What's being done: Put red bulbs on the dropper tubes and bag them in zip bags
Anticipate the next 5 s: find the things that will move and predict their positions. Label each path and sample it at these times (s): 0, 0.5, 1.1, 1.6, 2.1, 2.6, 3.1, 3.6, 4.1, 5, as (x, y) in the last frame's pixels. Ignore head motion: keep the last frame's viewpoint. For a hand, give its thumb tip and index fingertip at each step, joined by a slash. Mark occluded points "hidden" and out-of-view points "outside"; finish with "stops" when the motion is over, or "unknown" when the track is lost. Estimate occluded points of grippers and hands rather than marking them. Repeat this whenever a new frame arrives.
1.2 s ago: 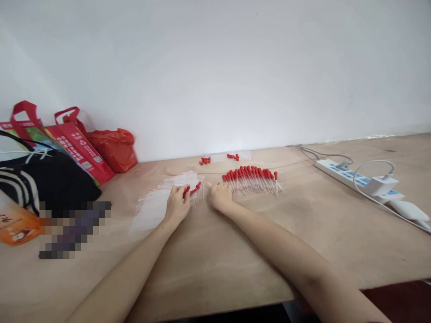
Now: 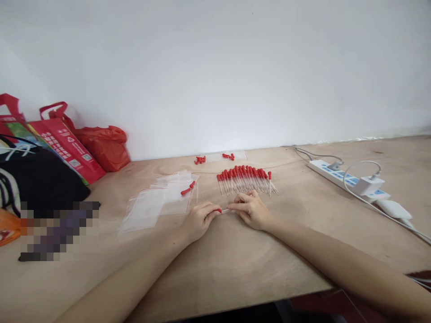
red rubber bulb: (218, 211) (217, 213) (216, 217) (214, 206) (220, 177) hidden hidden hidden hidden hidden
red rubber bulb: (185, 192) (185, 192) (185, 192) (185, 192) (185, 192) (185, 192) (191, 193) (192, 189) (213, 203) (217, 208)
clear dropper tube: hidden hidden hidden hidden hidden hidden (208, 192) (216, 177) (226, 202) (226, 206)
left hand: (219, 212)/(223, 214) (222, 213)/(222, 215) (223, 217)/(223, 219) (219, 207)/(218, 210) (187, 195)/(184, 189) (188, 194)/(189, 193) (192, 195)/(194, 194) (192, 192)/(196, 188) (213, 206)/(216, 205) (218, 208)/(220, 212)
right hand: (234, 210)/(226, 208) (232, 212)/(230, 215) (228, 214)/(231, 223) (226, 207)/(225, 212) (223, 182)/(223, 180) (213, 185)/(212, 185) (209, 190)/(214, 191) (221, 182)/(223, 183) (236, 203)/(230, 202) (236, 204)/(227, 207)

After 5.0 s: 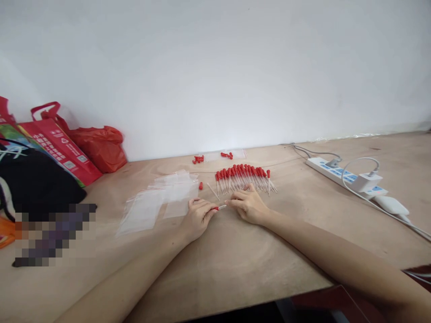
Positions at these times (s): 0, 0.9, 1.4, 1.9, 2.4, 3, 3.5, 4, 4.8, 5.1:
red rubber bulb: (215, 208) (214, 212) (216, 207) (214, 180) stops
red rubber bulb: (201, 186) (201, 186) (201, 186) (201, 186) (199, 186) (201, 183) (211, 209) (214, 204) (216, 210) (215, 213)
clear dropper tube: (224, 205) (224, 210) (224, 207) (217, 190) hidden hidden (215, 189) stops
clear dropper tube: (211, 190) (211, 190) (211, 190) (211, 190) (210, 190) (209, 189) (230, 192) (225, 204) (225, 208) (226, 211)
left hand: (216, 209)/(218, 212) (218, 212)/(218, 215) (216, 207)/(217, 210) (200, 200)/(199, 191) (199, 191)/(196, 188) (199, 186)/(198, 187) (211, 209)/(215, 206) (213, 206)/(215, 205) (217, 210)/(218, 215) (219, 213)/(219, 215)
right hand: (235, 203)/(225, 207) (229, 209)/(229, 217) (225, 207)/(227, 216) (220, 187)/(217, 185) (210, 185)/(213, 184) (212, 193)/(212, 195) (242, 197)/(233, 194) (233, 206)/(228, 206) (232, 209)/(227, 210) (229, 211)/(231, 216)

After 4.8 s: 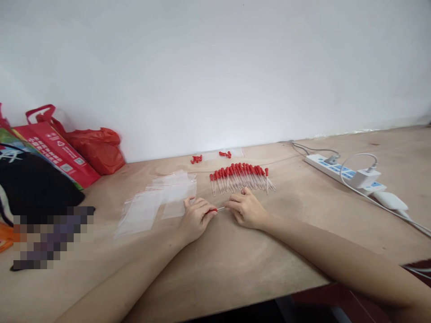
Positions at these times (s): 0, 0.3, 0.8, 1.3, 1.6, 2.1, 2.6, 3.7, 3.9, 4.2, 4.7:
red rubber bulb: (214, 210) (212, 213) (213, 212) (227, 176) (219, 172) hidden hidden hidden hidden hidden hidden
clear zip bag: (174, 206) (174, 206) (174, 206) (174, 206) (177, 202) (187, 205) (195, 213) (231, 220) (231, 218) (230, 216) (230, 214)
left hand: (215, 210)/(216, 215) (217, 212)/(217, 215) (216, 211)/(216, 213) (194, 202)/(189, 192) (190, 203)/(182, 191) (199, 217)/(198, 205) (194, 197)/(194, 190) (222, 211)/(214, 207) (210, 201)/(208, 200) (209, 182)/(206, 184) (217, 164)/(215, 163)
right hand: (230, 208)/(226, 210) (227, 211)/(230, 216) (223, 209)/(225, 216) (228, 182)/(227, 178) (222, 178)/(223, 175) (219, 184)/(221, 187) (207, 221)/(203, 214) (234, 234)/(227, 201) (235, 228)/(229, 198) stops

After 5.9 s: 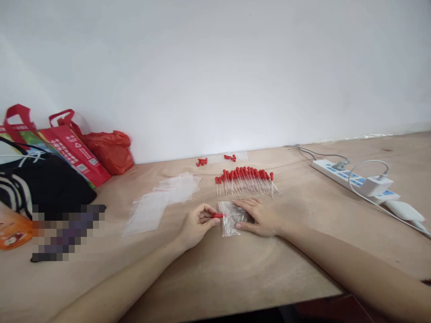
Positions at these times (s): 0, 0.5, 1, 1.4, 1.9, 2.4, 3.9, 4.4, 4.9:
dropper with red bulb: (221, 216) (233, 217) (227, 218) (231, 220) (230, 219) (231, 219) hidden hidden hidden
dropper with red bulb: hidden hidden hidden hidden (223, 179) (184, 196) (225, 210) stops
dropper with red bulb: hidden hidden hidden hidden hidden hidden hidden (232, 175) (217, 163)
left hand: (220, 220)/(214, 215) (223, 219)/(222, 217) (219, 223)/(217, 222) (213, 195)/(212, 194) (225, 169)/(224, 170) (177, 187)/(173, 187) (205, 200)/(207, 197) (237, 174)/(231, 176) (218, 161)/(217, 167)

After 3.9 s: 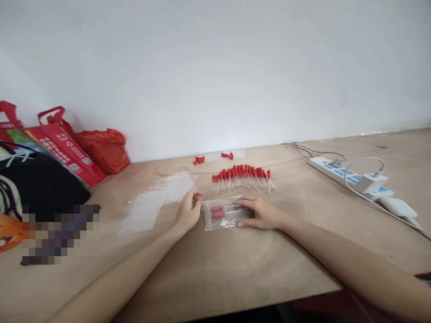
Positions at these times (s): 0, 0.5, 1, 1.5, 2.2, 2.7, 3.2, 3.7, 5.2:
red rubber bulb: (213, 179) (213, 179) (213, 179) (213, 179) (213, 179) (213, 179) (213, 179) (207, 170) (201, 205)
clear dropper tube: hidden hidden hidden hidden hidden hidden hidden (207, 185) (216, 206)
dropper with red bulb: hidden (230, 174) (214, 162) (179, 201) (209, 210) (220, 210) hidden hidden hidden
left hand: (202, 199)/(204, 196) (234, 173)/(228, 174) (215, 160)/(214, 165) (178, 199)/(172, 190) (203, 212)/(209, 205) (209, 213)/(209, 197) (212, 187)/(210, 187) (206, 168)/(204, 166) (207, 208)/(204, 204)

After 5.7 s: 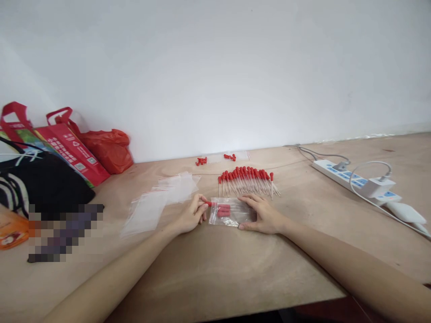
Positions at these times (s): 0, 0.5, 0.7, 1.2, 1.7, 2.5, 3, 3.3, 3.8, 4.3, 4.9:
dropper with red bulb: (220, 185) (220, 185) (220, 185) (220, 185) (220, 185) (220, 185) (213, 179) (183, 186) (186, 210) (192, 222) (209, 225)
left hand: (209, 205)/(206, 204) (216, 214)/(208, 207) (211, 226)/(205, 220) (208, 226)/(212, 214) (206, 226)/(210, 217) (206, 190)/(207, 187) (216, 167)/(214, 166) (187, 182)/(184, 182) (189, 207)/(179, 200) (192, 222)/(190, 221) (201, 228)/(205, 219)
right hand: (241, 229)/(237, 198) (240, 232)/(234, 200) (241, 234)/(233, 202) (241, 233)/(235, 205) (242, 233)/(235, 208) stops

